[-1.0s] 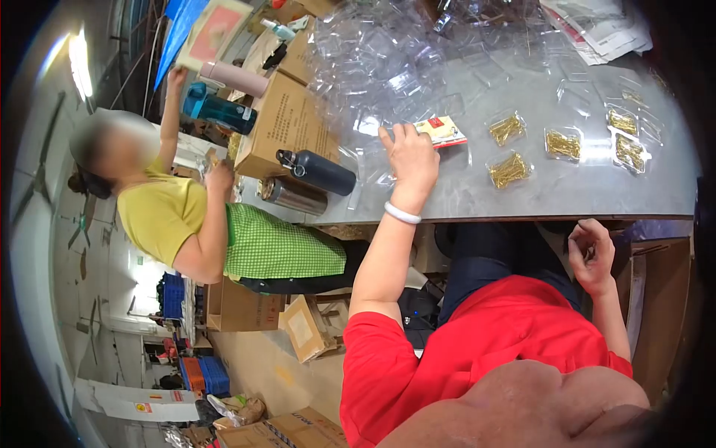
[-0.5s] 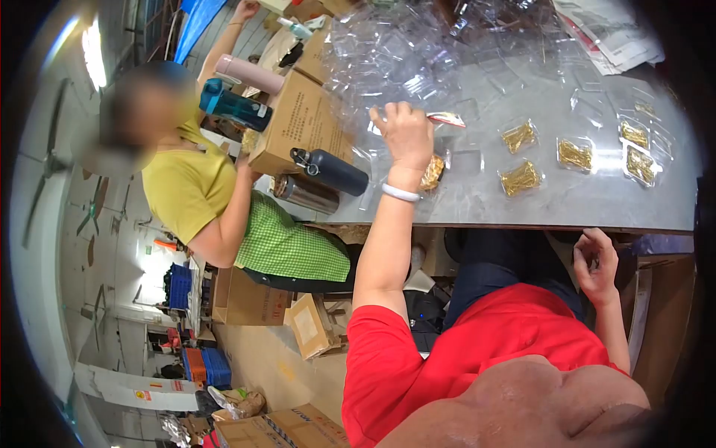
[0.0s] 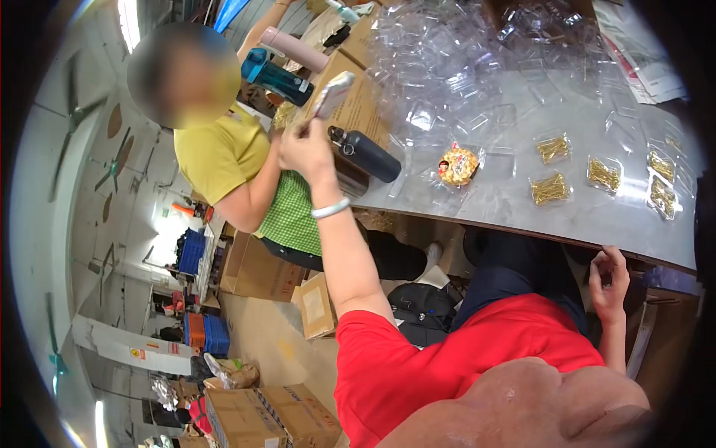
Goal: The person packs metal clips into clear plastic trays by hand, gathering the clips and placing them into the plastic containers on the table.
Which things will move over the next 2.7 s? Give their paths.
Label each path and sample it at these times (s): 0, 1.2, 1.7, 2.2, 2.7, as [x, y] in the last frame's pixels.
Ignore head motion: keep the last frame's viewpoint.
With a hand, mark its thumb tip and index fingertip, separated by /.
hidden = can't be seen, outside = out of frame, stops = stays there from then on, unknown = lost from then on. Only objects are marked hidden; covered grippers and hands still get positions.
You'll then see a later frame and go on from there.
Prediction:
red and white snack packet: [332, 95] [283, 120] [303, 120] [303, 120] hidden
left hand: [314, 121]/[310, 121] [274, 131]/[268, 136] [379, 137]/[365, 124] [480, 104]/[493, 93] [348, 231]/[341, 217]
right hand: [597, 266]/[605, 247] [591, 264]/[595, 243] [599, 252]/[607, 232] [602, 226]/[612, 205] [601, 229]/[608, 210]

